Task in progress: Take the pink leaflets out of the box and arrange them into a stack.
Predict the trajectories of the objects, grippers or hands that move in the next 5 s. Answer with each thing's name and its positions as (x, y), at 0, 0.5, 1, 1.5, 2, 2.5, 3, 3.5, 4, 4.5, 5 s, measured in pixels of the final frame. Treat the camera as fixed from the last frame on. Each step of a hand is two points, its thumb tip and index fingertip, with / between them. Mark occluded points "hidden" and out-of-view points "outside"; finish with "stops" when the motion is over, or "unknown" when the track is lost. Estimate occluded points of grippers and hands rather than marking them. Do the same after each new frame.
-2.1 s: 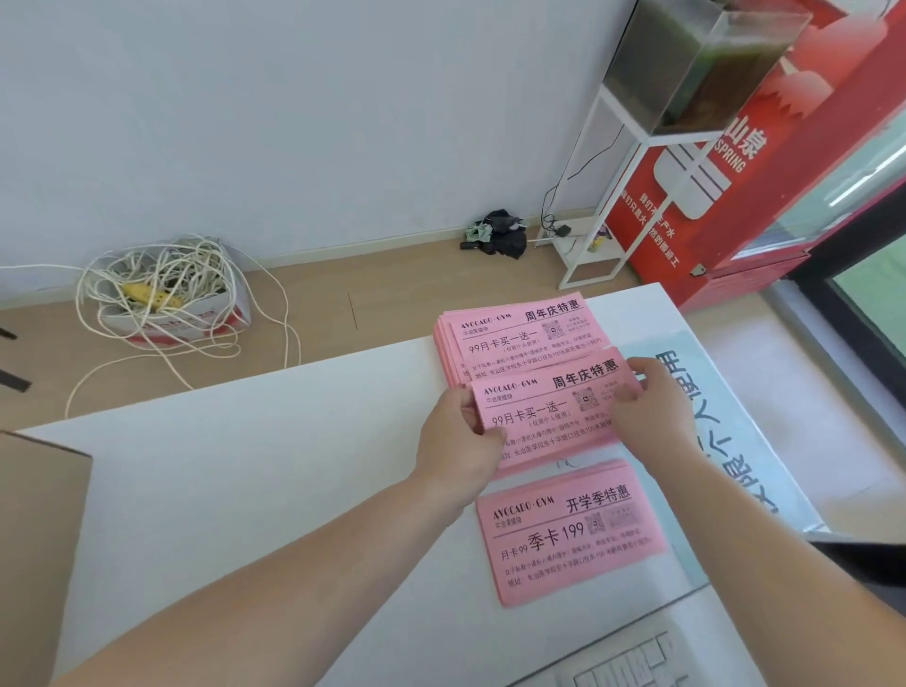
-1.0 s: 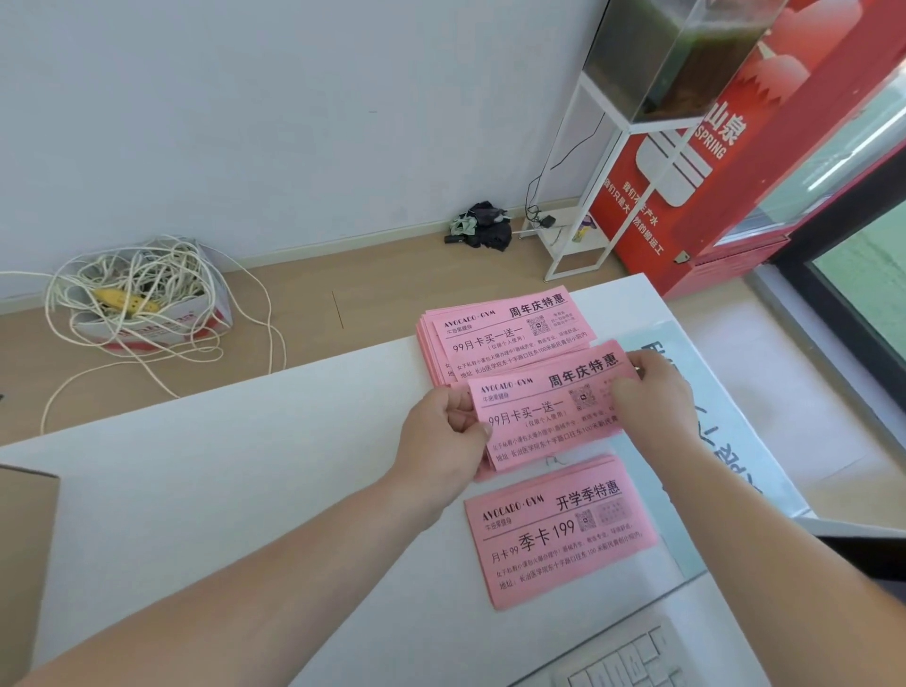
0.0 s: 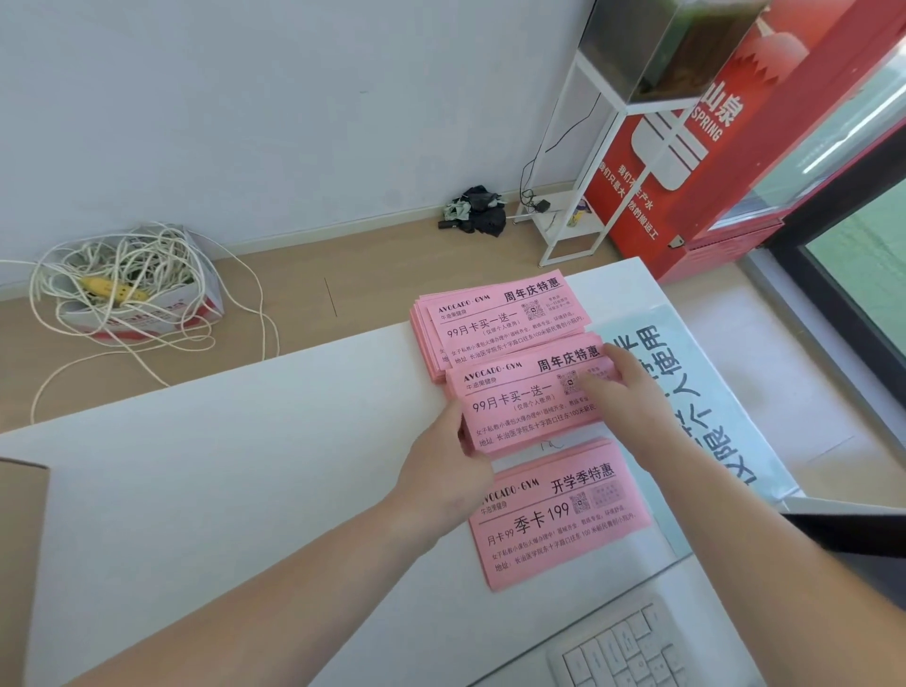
left hand: (491, 449)/(504, 403) (448, 379)/(464, 339) (443, 372)/(466, 345) (478, 433)/(492, 388) (525, 489)/(567, 467) (529, 481)/(554, 440) (479, 474)/(494, 429) (538, 502)/(582, 483) (512, 486)/(535, 457) (479, 480)/(497, 445) (493, 492)/(513, 470)
right hand: (586, 377)/(599, 345) (577, 311)/(586, 286) (561, 312)/(564, 296) (581, 353)/(597, 328) (527, 361)/(548, 400) (550, 348)/(545, 387) (548, 375)/(555, 366) (553, 367)/(557, 366) (560, 366)/(560, 370) (537, 376)/(551, 368) (499, 418)/(510, 352)

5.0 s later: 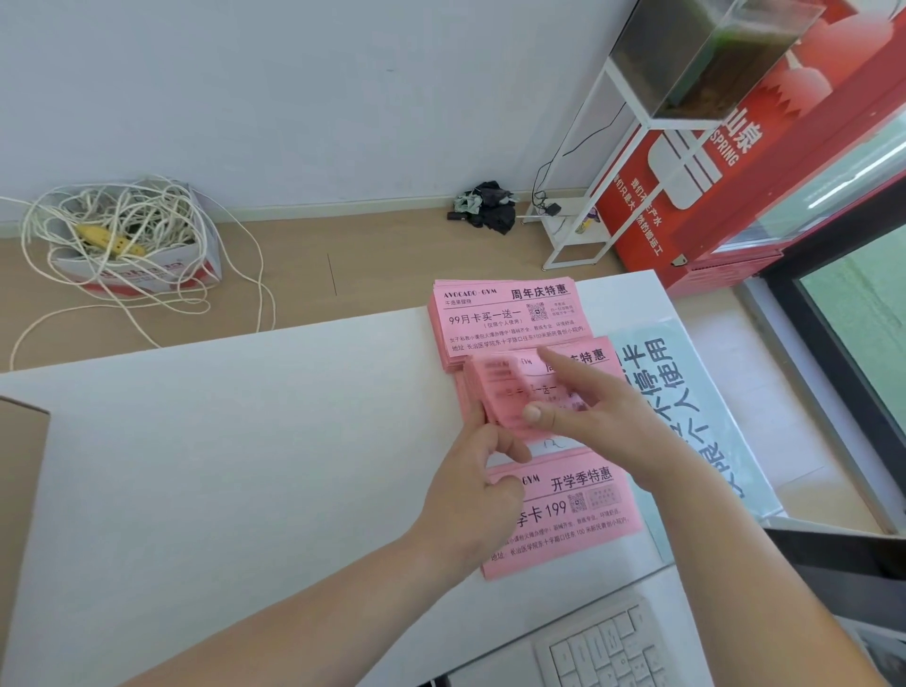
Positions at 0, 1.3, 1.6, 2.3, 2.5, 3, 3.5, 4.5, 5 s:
thick stack of pink anniversary leaflets: (542, 390) (547, 390) (540, 389) (533, 385) (547, 369) stops
left hand: (503, 483)/(527, 464) (464, 495)/(499, 472) (506, 471)/(517, 428) (480, 448)/(463, 388) (401, 451)/(405, 409) outside outside outside outside
right hand: (522, 411)/(532, 348) (561, 418)/(522, 390) (591, 375)/(607, 344) (587, 374)/(597, 334) (464, 363)/(454, 339) outside outside outside outside

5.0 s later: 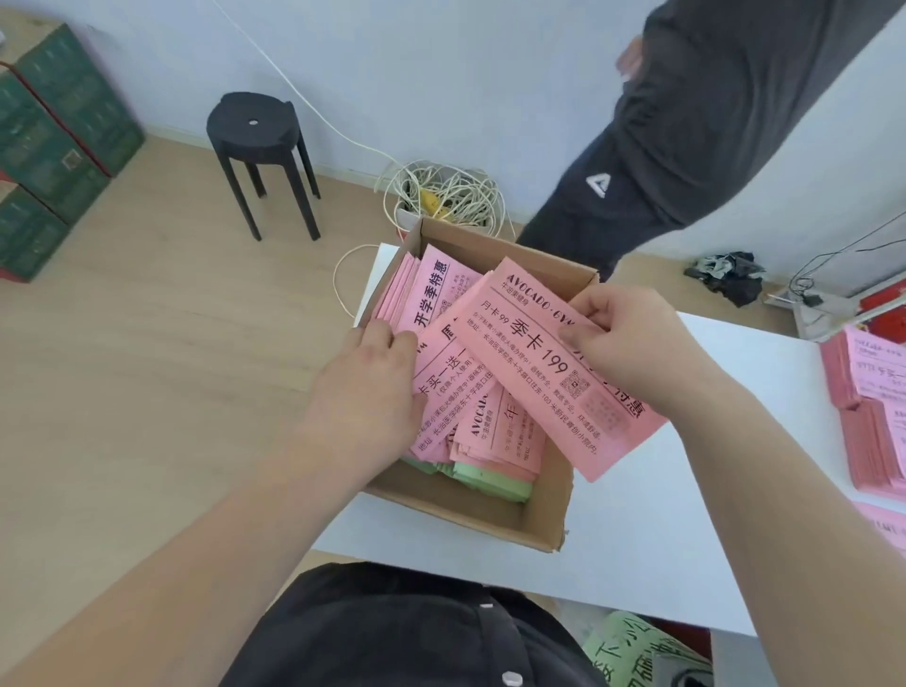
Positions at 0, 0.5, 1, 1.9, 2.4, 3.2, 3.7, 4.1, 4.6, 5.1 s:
pink 199 season-card leaflet: (555, 365) (565, 363) (549, 359) (731, 453) (838, 474) (735, 546) (859, 560) (859, 557) (845, 550) (878, 560)
few pink anniversary leaflets: (450, 380) (440, 379) (430, 384) (391, 366) stops
left hand: (423, 387)/(405, 353) (409, 358)/(416, 347) (399, 326)/(419, 326) (697, 411)/(702, 424) (853, 440)/(854, 449) (756, 490)/(760, 501) (892, 541)/(881, 535) (891, 521)/(877, 513) (897, 559)/outside (895, 500)/outside
right hand: (565, 324)/(558, 329) (581, 309)/(571, 321) (551, 324)/(542, 321) (869, 480)/(854, 471) outside outside outside outside outside outside

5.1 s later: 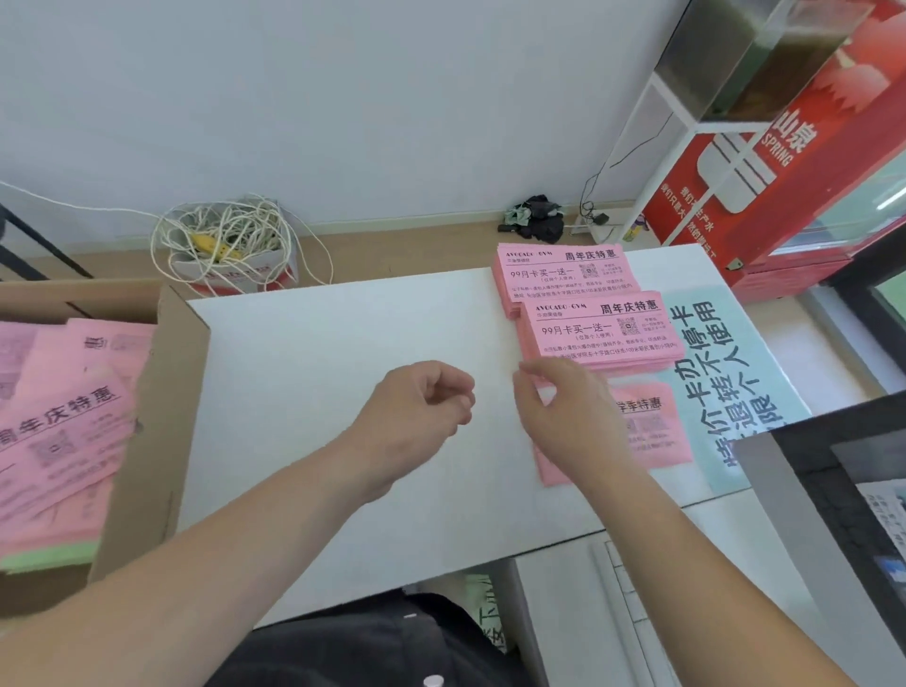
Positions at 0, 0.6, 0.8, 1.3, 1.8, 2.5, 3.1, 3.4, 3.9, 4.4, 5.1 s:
few pink anniversary leaflets: (57, 446) (138, 455) (145, 461) (144, 461) (103, 419) (320, 373) (419, 433) (421, 432) (396, 429) (405, 434) (421, 402)
left hand: (462, 401)/(472, 390) outside outside outside outside (73, 380)/(102, 383) (312, 422)/(307, 436) (302, 449)/(315, 450) (291, 428)/(308, 434) (318, 415)/(335, 409) (340, 397)/(341, 390)
right hand: (523, 376)/(516, 368) (97, 407)/(83, 396) (53, 426)/(37, 415) outside outside (193, 342)/(198, 352) (391, 423)/(400, 383) (393, 428)/(399, 378) (370, 478)/(379, 419) (447, 437)/(448, 381) (486, 404)/(481, 389)

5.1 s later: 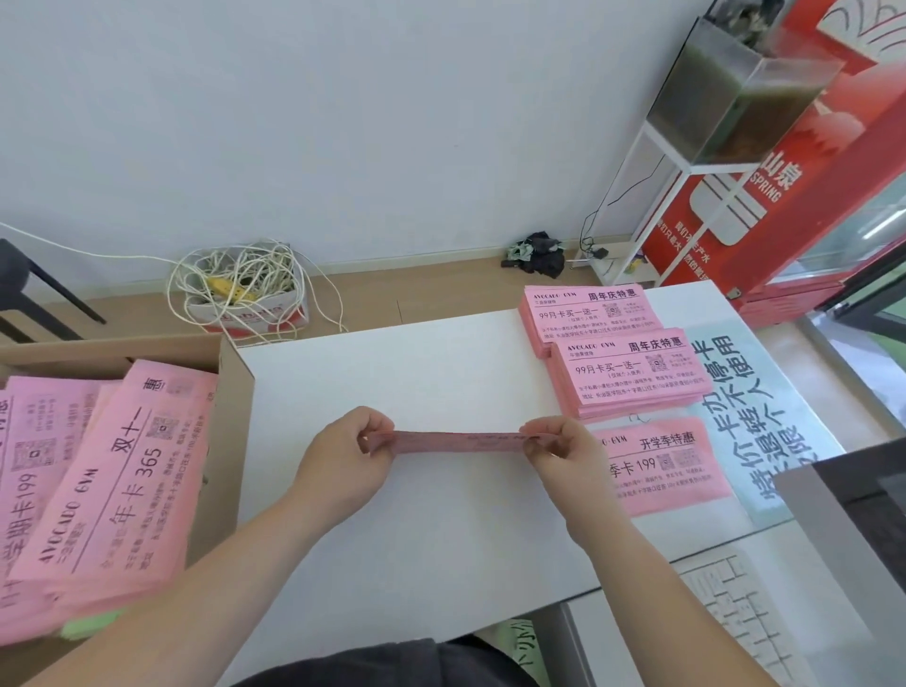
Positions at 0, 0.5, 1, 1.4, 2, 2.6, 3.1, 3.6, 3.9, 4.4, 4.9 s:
few pink anniversary leaflets: (457, 442) (503, 369) (587, 319) (582, 332) (582, 335) (583, 332) (583, 326) (580, 308) stops
bunch of pink 365 annual-card leaflets: (125, 475) (125, 475) (125, 475) (125, 475) (125, 475) (125, 475) (125, 475) (125, 475) (125, 475) (134, 479) (145, 482)
left hand: (391, 442)/(393, 436) (432, 377)/(441, 363) (540, 307)/(561, 305) (539, 296)/(521, 286) (535, 298)/(547, 283) (515, 308)/(536, 306) (530, 322)/(549, 302) (416, 323)/(423, 308) (45, 425)/(65, 396) (24, 531)/(50, 487) (71, 535)/(53, 471)
right hand: (531, 444)/(527, 431) (584, 358)/(568, 349) (656, 297)/(639, 293) (642, 297)/(652, 286) (613, 303)/(627, 279) (647, 308)/(644, 301) (645, 315)/(648, 315) (450, 292)/(438, 292) (210, 377)/(187, 367) (162, 449)/(138, 434) (180, 484)/(97, 440)

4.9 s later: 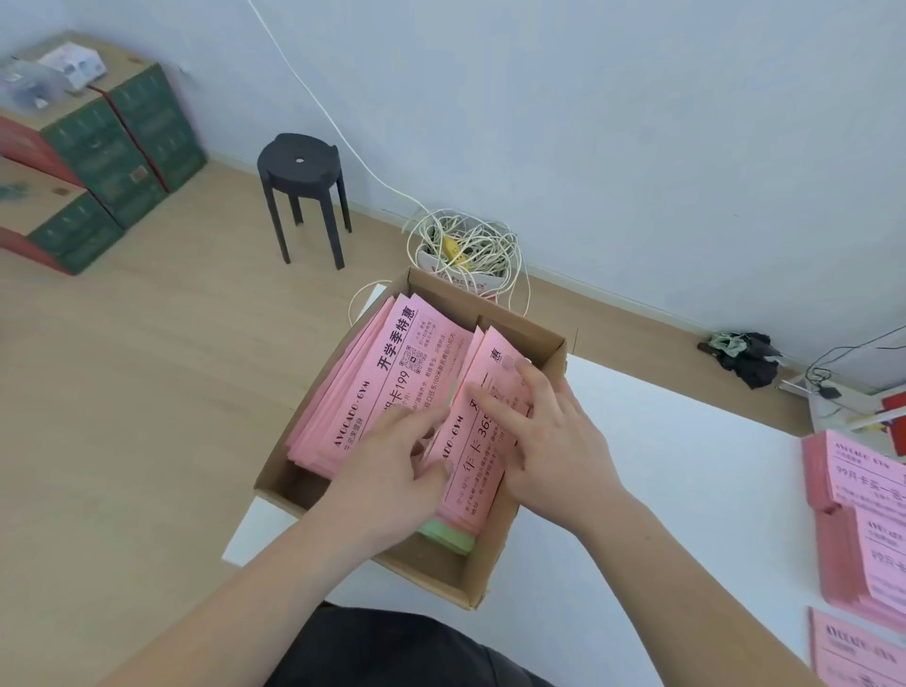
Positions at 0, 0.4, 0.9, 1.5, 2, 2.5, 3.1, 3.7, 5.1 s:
bunch of pink 365 annual-card leaflets: (478, 432) (476, 433) (503, 430) (481, 437) (477, 435) (476, 434) (506, 432) (490, 433) (682, 543)
left hand: (448, 453)/(447, 394) (430, 457)/(439, 408) (470, 519)/(514, 521) (434, 490)/(474, 453) (401, 473)/(424, 438) (406, 456)/(423, 416) (461, 509)/(509, 507) (444, 487)/(461, 436) (626, 514)/(638, 510)
right hand: (510, 452)/(473, 384) (498, 414)/(488, 370) (491, 414)/(498, 394) (475, 414)/(506, 345) (522, 439)/(504, 356) (513, 417)/(513, 348) (506, 422)/(508, 338) (499, 421)/(503, 341) (757, 540)/(750, 525)

